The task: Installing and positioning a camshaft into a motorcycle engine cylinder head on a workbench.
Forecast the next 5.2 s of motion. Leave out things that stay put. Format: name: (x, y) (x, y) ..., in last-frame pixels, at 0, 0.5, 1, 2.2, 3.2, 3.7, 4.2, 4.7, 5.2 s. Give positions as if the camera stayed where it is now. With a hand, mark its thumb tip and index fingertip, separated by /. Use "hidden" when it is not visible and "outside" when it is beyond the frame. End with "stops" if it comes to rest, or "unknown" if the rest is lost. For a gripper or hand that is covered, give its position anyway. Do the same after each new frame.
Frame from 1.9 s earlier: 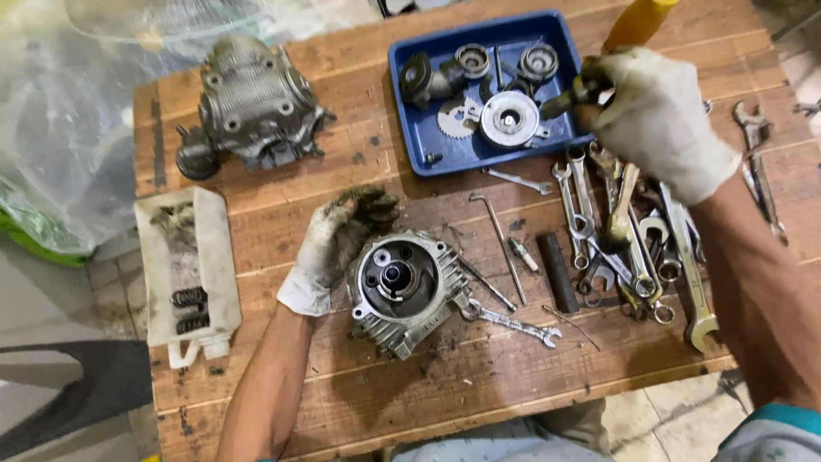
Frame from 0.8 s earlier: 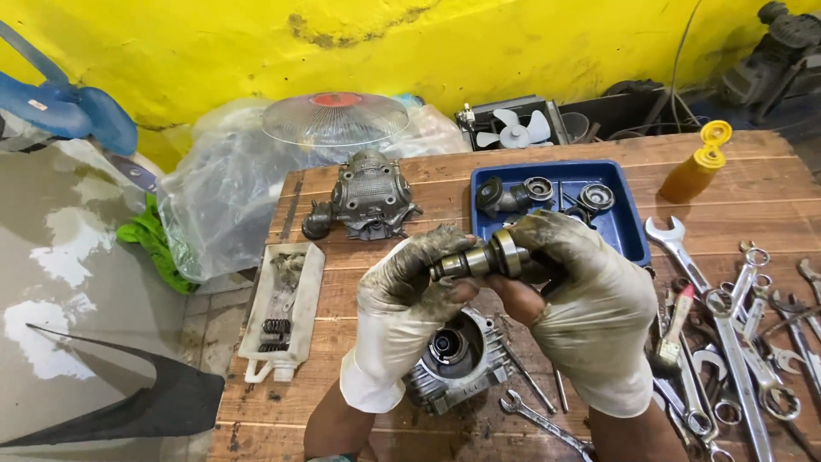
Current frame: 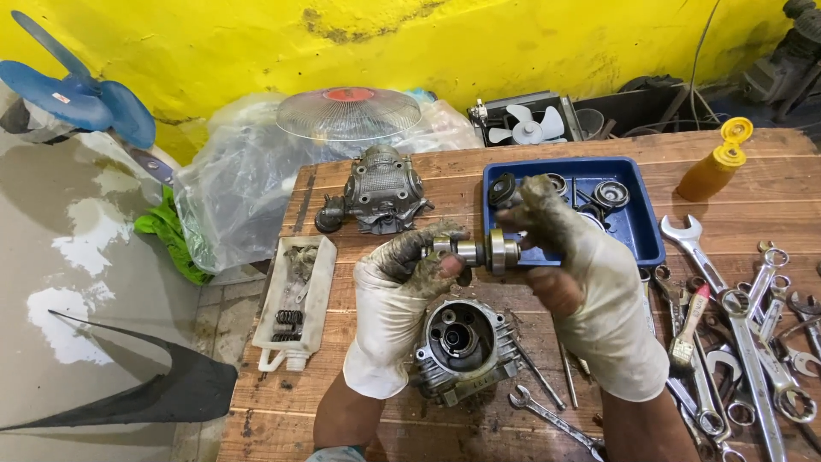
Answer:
steel camshaft with bearing: (477, 252) (474, 247) (478, 255) (463, 235) (472, 252) (475, 254) (478, 256) (477, 256) (471, 253)
left hand: (463, 259)/(454, 235) (453, 254)/(453, 231) (453, 247)/(462, 247) (439, 242)/(435, 232) (463, 263)/(447, 233) (464, 265)/(449, 243) (468, 270)/(455, 245) (467, 268)/(454, 243) (462, 266)/(446, 236)
right hand: (544, 272)/(527, 189) (519, 266)/(529, 195) (486, 283)/(505, 231) (504, 242)/(500, 229) (495, 266)/(503, 221) (496, 266)/(501, 227) (497, 270)/(505, 225) (498, 272)/(502, 223) (516, 258)/(509, 236)

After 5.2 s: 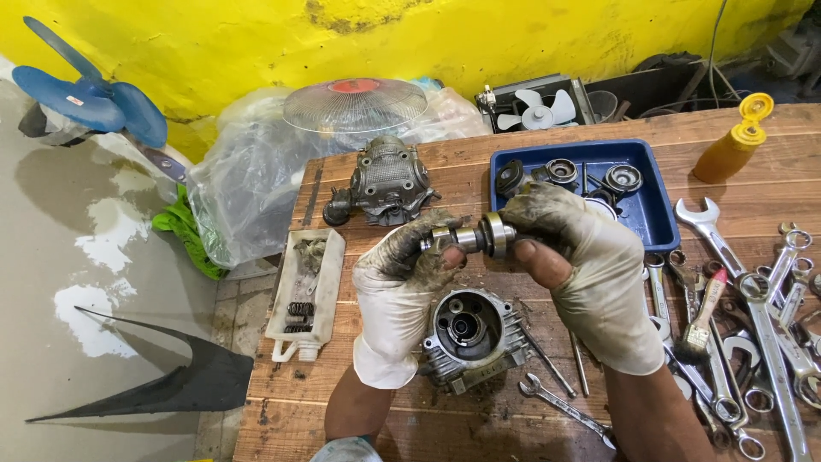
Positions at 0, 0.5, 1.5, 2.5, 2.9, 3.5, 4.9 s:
steel camshaft with bearing: (468, 237) (470, 238) (475, 239) (493, 227) stops
left hand: (461, 250)/(445, 221) (460, 250)/(446, 223) (473, 261)/(449, 210) (460, 254)/(449, 224) (453, 250)/(440, 226) (450, 249)/(436, 223) (431, 237)/(437, 221)
right hand: (512, 240)/(507, 218) (509, 240)/(507, 218) (506, 257)/(488, 210) (531, 237)/(496, 189) (524, 241)/(504, 186) (523, 242)/(508, 189) (508, 250)/(516, 205)

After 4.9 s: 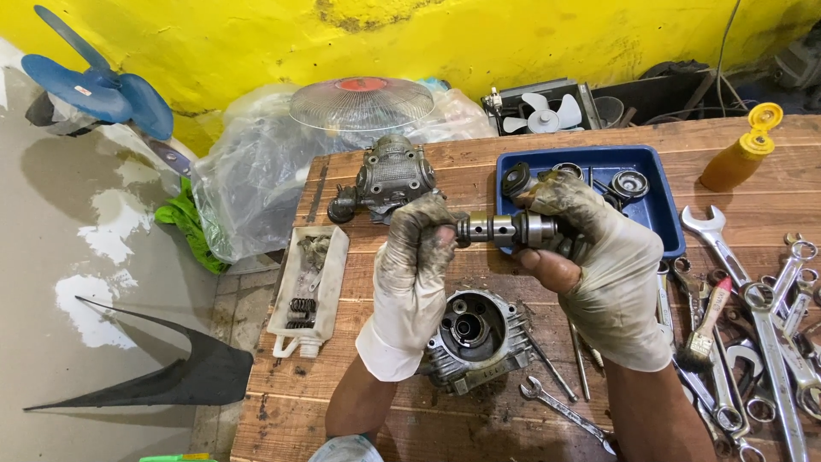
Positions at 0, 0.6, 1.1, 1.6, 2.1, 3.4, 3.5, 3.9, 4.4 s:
steel camshaft with bearing: (505, 230) (513, 225) (514, 225) (515, 225) (515, 225) (518, 225) (517, 225) (518, 241) (480, 295)
left hand: (442, 232)/(448, 216) (460, 237)/(456, 209) (466, 238)/(459, 217) (467, 238)/(459, 218) (466, 237)/(460, 220) (466, 238)/(465, 220) (466, 238)/(466, 222) (417, 236)/(405, 193) (430, 226)/(424, 220)
right hand: (520, 247)/(528, 202) (533, 244)/(538, 195) (528, 244)/(533, 197) (530, 242)/(535, 194) (535, 245)/(537, 196) (529, 241)/(535, 197) (530, 243)/(537, 195) (530, 259)/(540, 214) (497, 310)/(490, 279)

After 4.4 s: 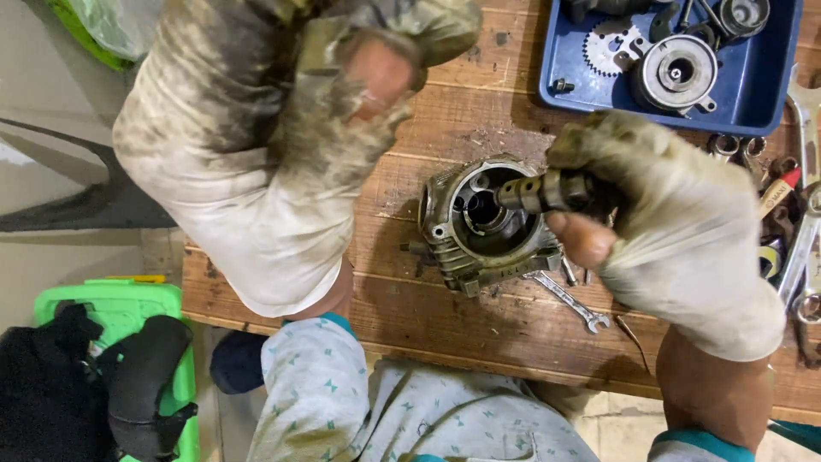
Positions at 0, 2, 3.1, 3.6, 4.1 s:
steel camshaft with bearing: (549, 193) (488, 212) (481, 212) (478, 210) (494, 206)
right hand: (569, 220)/(575, 171) (495, 235)/(482, 193) (515, 217)/(476, 186) (506, 218)/(470, 185) (573, 174)/(556, 171)

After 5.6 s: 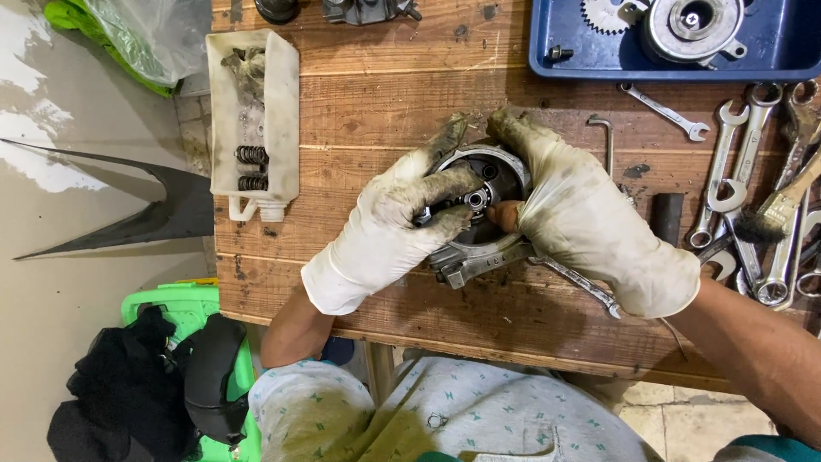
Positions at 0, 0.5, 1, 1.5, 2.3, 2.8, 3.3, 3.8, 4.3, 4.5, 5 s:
steel camshaft with bearing: (475, 199) (477, 201) (474, 201) (464, 208) (455, 214) (457, 213) (460, 213) (453, 207) (454, 215) (463, 207) (471, 202)
finned cylinder head with round opening: (480, 213) (480, 213) (480, 213) (471, 212) (467, 214) (468, 212) (468, 212) (463, 214) (467, 213) (471, 212) (477, 213)
left hand: (468, 211)/(473, 179) (472, 210)/(479, 182) (454, 200)/(461, 174) (453, 195)/(450, 115) (446, 194)/(463, 135) (450, 193)/(466, 138) (449, 195)/(465, 140) (439, 188)/(460, 143) (449, 199)/(466, 138) (447, 202)/(466, 135) (463, 215)/(464, 178)
right hand: (494, 217)/(472, 131) (501, 218)/(465, 139) (526, 204)/(521, 108) (489, 227)/(475, 190) (470, 220)/(466, 186) (467, 221)/(472, 185) (492, 214)/(456, 185) (463, 218)/(467, 192) (482, 205)/(462, 191) (495, 200)/(458, 174) (496, 196)/(487, 189)

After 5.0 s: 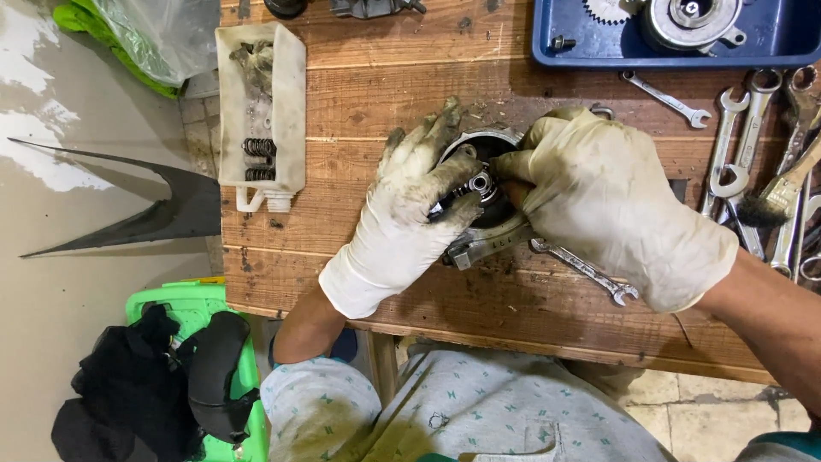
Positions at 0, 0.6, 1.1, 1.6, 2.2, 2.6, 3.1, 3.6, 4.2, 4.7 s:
steel camshaft with bearing: (481, 184) (488, 183) (482, 184) (482, 185) (484, 184) (476, 182) (470, 191) stops
left hand: (473, 197)/(474, 159) (484, 188)/(481, 161) (461, 181)/(469, 152) (463, 183)/(474, 151) (468, 183)/(471, 162) (460, 184)/(464, 155) (465, 174)/(471, 118) (469, 171)/(476, 120) stops
right hand: (505, 178)/(496, 172) (522, 170)/(514, 190) (505, 190)/(488, 166) (507, 183)/(515, 183) (507, 180)/(522, 179) (484, 185)/(478, 148) (496, 192)/(478, 161) (501, 187)/(469, 161) (486, 186)/(467, 165) (485, 192)/(472, 160)

